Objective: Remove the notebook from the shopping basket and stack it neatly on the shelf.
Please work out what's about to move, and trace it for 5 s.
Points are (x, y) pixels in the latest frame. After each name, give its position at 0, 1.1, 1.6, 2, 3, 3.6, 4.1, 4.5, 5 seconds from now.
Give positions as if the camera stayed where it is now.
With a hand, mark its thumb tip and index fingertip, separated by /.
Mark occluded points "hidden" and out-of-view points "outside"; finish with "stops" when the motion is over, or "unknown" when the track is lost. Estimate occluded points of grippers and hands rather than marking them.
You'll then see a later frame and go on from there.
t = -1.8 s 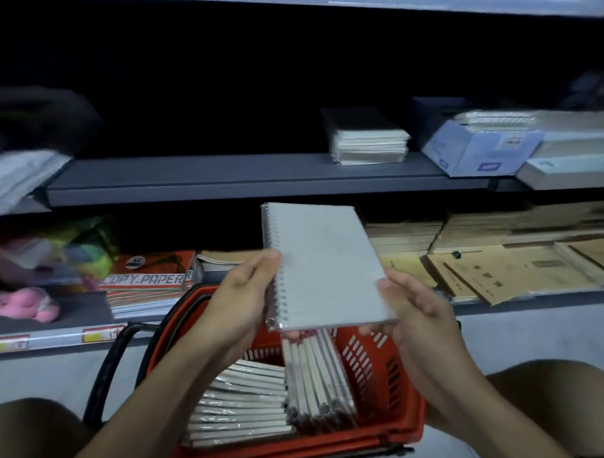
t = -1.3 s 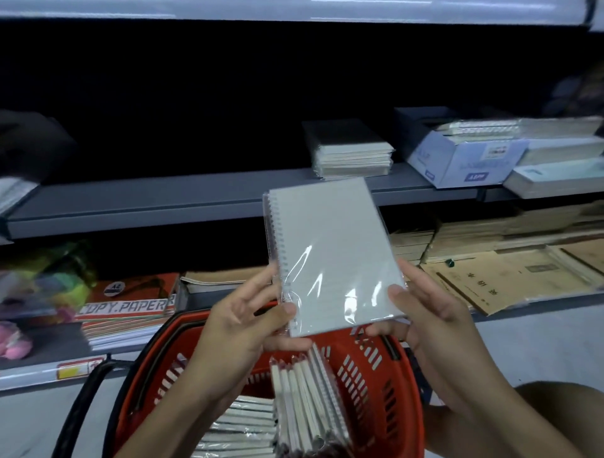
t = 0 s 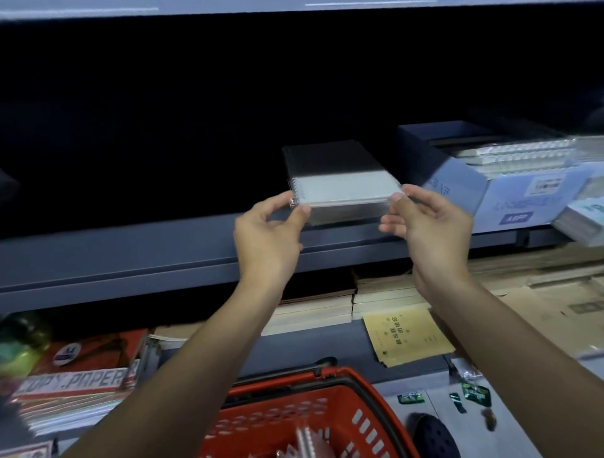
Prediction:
thin white spiral notebook in plastic wrap: (340, 176) hidden hidden hidden (304, 188) (304, 188) hidden hidden hidden
thin white spiral notebook in plastic wrap: outside outside outside outside outside (270, 388) (336, 224) (333, 171) (337, 165)
left hand: (306, 201)/(293, 189) outside outside outside outside outside/(177, 427) (289, 281)/(276, 244) (312, 181)/(297, 175) (314, 180)/(298, 171)
right hand: (397, 192)/(403, 184) outside outside outside outside outside/(365, 390) (412, 273)/(400, 242) (388, 175)/(384, 176) (390, 178)/(400, 173)

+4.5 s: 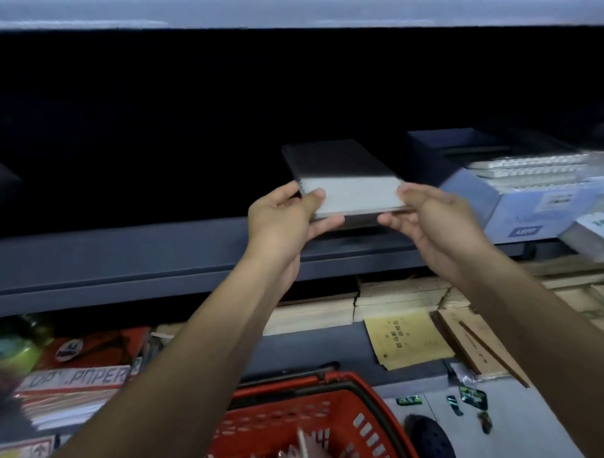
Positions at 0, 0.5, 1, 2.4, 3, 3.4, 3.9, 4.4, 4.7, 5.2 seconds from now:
thin white spiral notebook in plastic wrap: (343, 179) (348, 173) (346, 166) (346, 166) (346, 166) (346, 166) (346, 166) hidden hidden hidden
thin white spiral notebook in plastic wrap: outside outside outside outside outside outside (286, 407) (350, 228) (351, 168) (351, 158)
left hand: (324, 191)/(308, 183) (325, 190)/(309, 179) (304, 230)/(289, 214) outside outside outside outside/(182, 444) (325, 295)/(291, 224) (318, 170)/(303, 160) (323, 174)/(310, 166)
right hand: (399, 186)/(395, 187) (401, 189)/(411, 184) (404, 229)/(409, 221) outside outside outside outside (431, 266)/(411, 249) (399, 173)/(393, 178) (403, 179)/(407, 177)

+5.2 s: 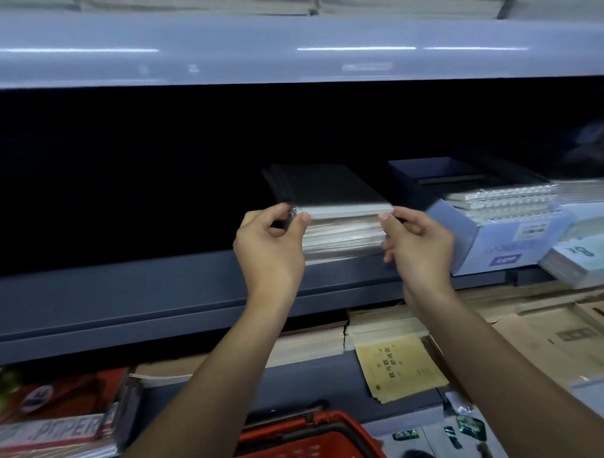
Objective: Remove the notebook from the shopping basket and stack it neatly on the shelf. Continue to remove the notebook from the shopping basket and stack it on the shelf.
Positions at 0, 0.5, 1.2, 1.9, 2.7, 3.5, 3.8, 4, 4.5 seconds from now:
wrapped spiral notebook marked 01: outside outside outside outside outside outside outside (187, 445) outside
left hand: (303, 210)/(291, 202) (317, 267)/(285, 236) (292, 321)/(261, 275) outside outside outside outside outside outside
right hand: (384, 212)/(388, 210) (369, 247)/(387, 224) (357, 308)/(370, 279) outside outside outside outside outside outside

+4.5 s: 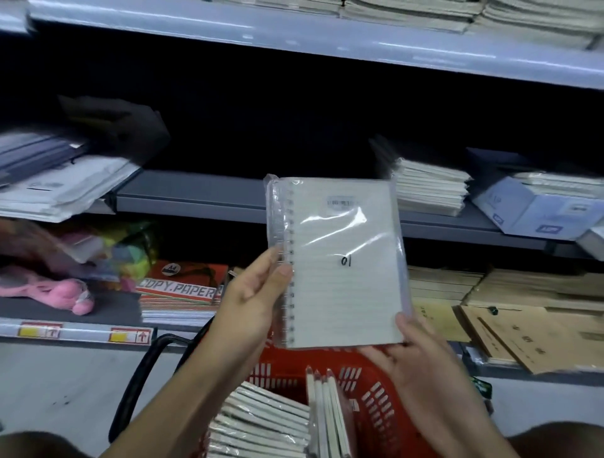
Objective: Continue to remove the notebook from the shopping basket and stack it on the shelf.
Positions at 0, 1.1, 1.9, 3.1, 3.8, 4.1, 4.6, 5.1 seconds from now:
wrapped spiral notebook marked 01: (340, 262) (313, 182) (322, 187) stops
wrapped spiral notebook with barcode label: (340, 414) (340, 414) (340, 414) (367, 402) (362, 302) (309, 277) (296, 255) (321, 256)
left hand: (290, 266)/(300, 244) (292, 210)/(289, 197) (302, 210)/(287, 185) (317, 392)/(318, 376) (307, 336)/(290, 321) (285, 327)/(314, 305) (257, 291)/(277, 263) (273, 275)/(269, 248)
right hand: (397, 315)/(387, 294) (335, 200)/(348, 204) (372, 220)/(373, 216) (372, 395)/(370, 394) (384, 336)/(372, 316) (335, 314)/(322, 298) (359, 297)/(355, 265) (363, 294)/(367, 265)

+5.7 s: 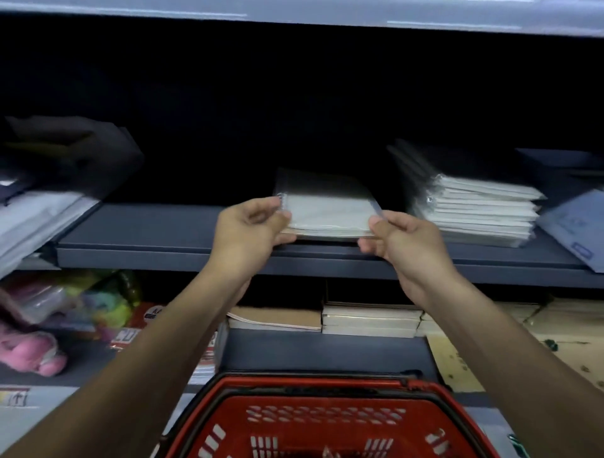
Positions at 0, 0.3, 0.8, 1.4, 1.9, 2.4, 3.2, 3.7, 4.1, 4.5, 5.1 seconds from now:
wrapped spiral notebook with barcode label: outside outside outside outside outside outside (393, 448) (350, 381) (340, 317) (330, 205) (322, 200)
left hand: (286, 212)/(281, 204) (293, 220)/(268, 202) (279, 247)/(256, 220) outside/(319, 457) outside outside outside outside/(294, 418) (265, 387)/(274, 331) (285, 219)/(293, 211) (286, 222)/(272, 208)
right hand: (367, 217)/(374, 214) (362, 230)/(380, 216) (389, 242)/(407, 216) outside outside outside outside outside/(455, 447) (420, 427)/(422, 374) (387, 224)/(390, 216) (380, 229)/(385, 222)

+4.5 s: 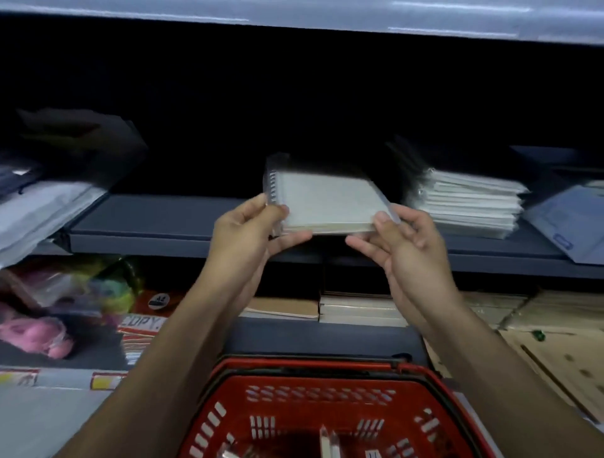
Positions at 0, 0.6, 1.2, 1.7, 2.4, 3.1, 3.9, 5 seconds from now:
wrapped spiral notebook with barcode label: (327, 196) (321, 192) (322, 182) (322, 182) (322, 182) (322, 182) (322, 182) hidden
wrapped spiral notebook with barcode label: (335, 445) (335, 445) (335, 445) (335, 445) outside outside outside (321, 248)
left hand: (285, 208)/(293, 201) (286, 211)/(273, 197) (288, 226)/(271, 205) (322, 438)/(312, 419) outside/(335, 457) outside (274, 410)/(281, 356) (246, 272)/(247, 229)
right hand: (380, 213)/(383, 206) (374, 219)/(379, 212) (384, 239)/(390, 226) outside outside outside outside/(382, 420) (394, 295)/(394, 250)

